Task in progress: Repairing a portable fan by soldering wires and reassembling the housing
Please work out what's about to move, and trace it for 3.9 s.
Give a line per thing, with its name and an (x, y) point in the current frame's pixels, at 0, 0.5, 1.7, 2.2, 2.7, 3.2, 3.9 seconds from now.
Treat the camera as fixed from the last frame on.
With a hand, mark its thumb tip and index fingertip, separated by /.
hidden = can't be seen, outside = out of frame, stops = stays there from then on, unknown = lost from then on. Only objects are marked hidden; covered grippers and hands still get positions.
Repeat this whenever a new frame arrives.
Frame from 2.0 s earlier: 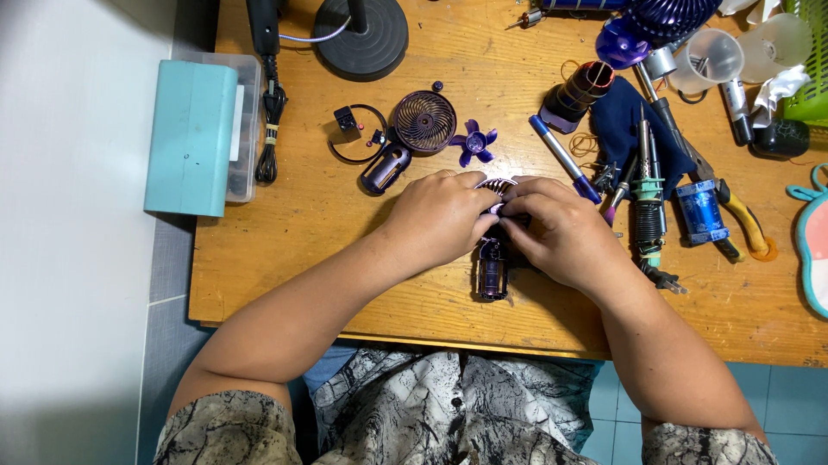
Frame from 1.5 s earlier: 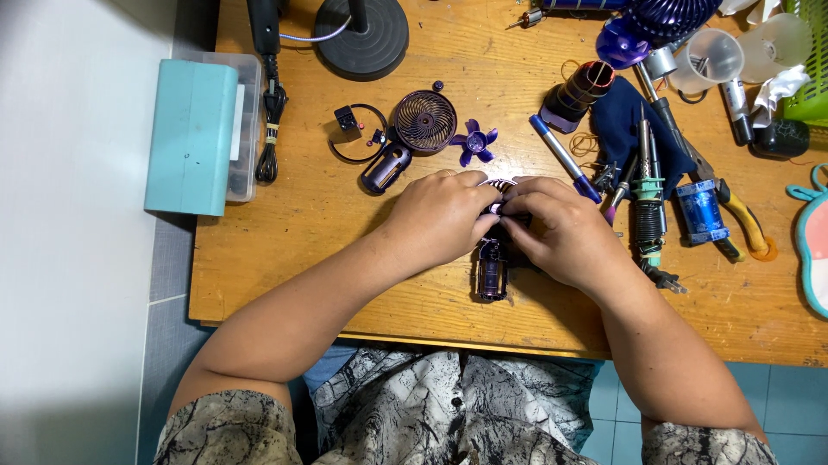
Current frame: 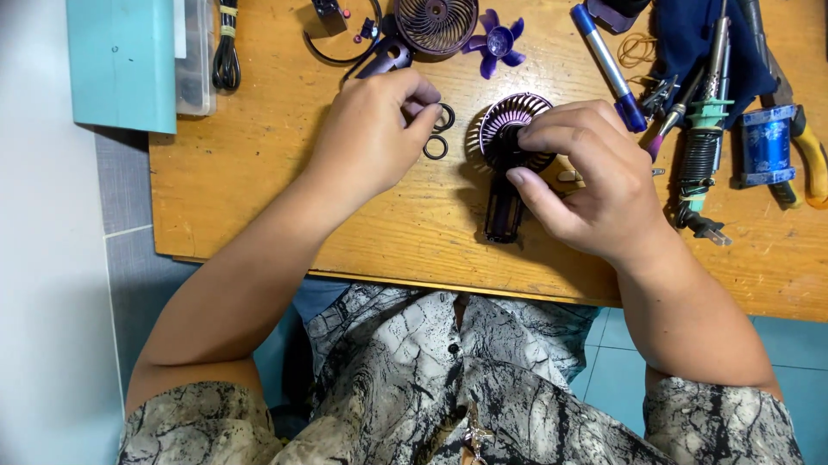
small black ring: (435, 147) (435, 147) (442, 146) (444, 142) (449, 125) (450, 124) hidden
left hand: (434, 111)/(436, 112) (440, 120)/(442, 112) (426, 154)/(419, 148) (429, 146)/(420, 144) (437, 129)/(424, 129) (439, 139)/(424, 133) (504, 155)/(494, 129)
right hand: (512, 167)/(526, 143) (510, 169)/(523, 147) (505, 175)/(513, 153) (511, 167)/(521, 144) (536, 138)/(546, 127) (542, 133)/(545, 121) (522, 161)/(530, 114)

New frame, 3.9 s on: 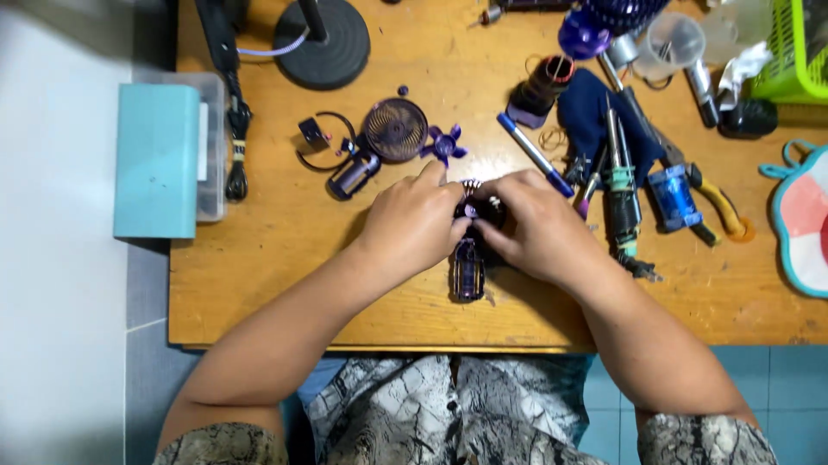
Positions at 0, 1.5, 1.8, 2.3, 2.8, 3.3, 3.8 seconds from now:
right hand: (479, 230)/(478, 193) (483, 231)/(476, 203) (482, 229)/(474, 205) (478, 233)/(471, 213) (485, 237)/(477, 199) stops

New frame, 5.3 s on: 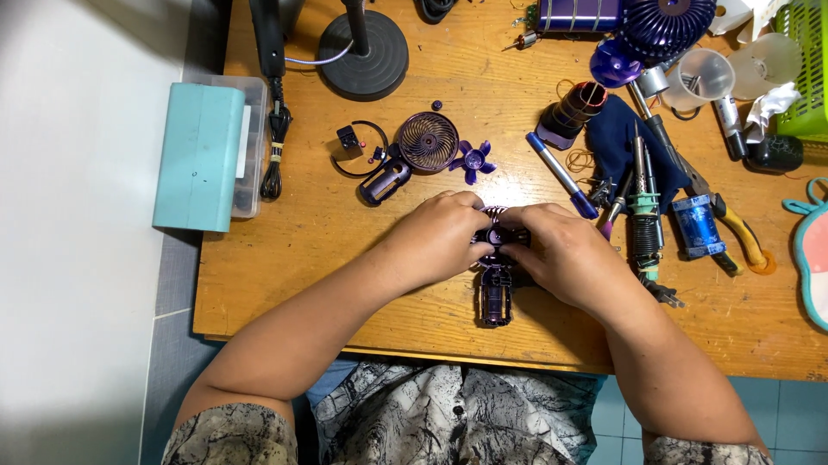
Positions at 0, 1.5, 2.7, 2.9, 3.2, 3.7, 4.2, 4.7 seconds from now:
left hand: (484, 251)/(483, 232) (491, 234)/(478, 236) stops
right hand: (510, 252)/(501, 219) (509, 246)/(499, 235) stops

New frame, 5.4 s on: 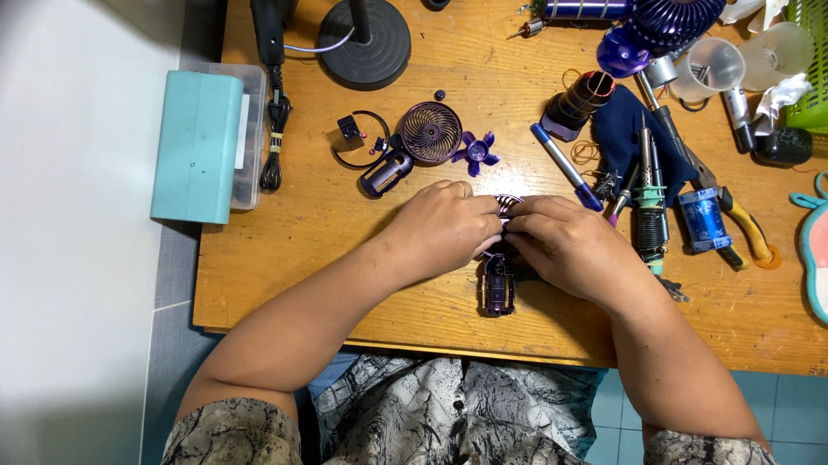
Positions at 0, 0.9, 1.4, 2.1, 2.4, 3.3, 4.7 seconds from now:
left hand: (495, 226)/(481, 233) (498, 227)/(490, 231) (443, 209)/(440, 203) (445, 222)/(435, 214) stops
right hand: (512, 240)/(507, 229) (512, 244)/(508, 226) (505, 248)/(513, 216) stops

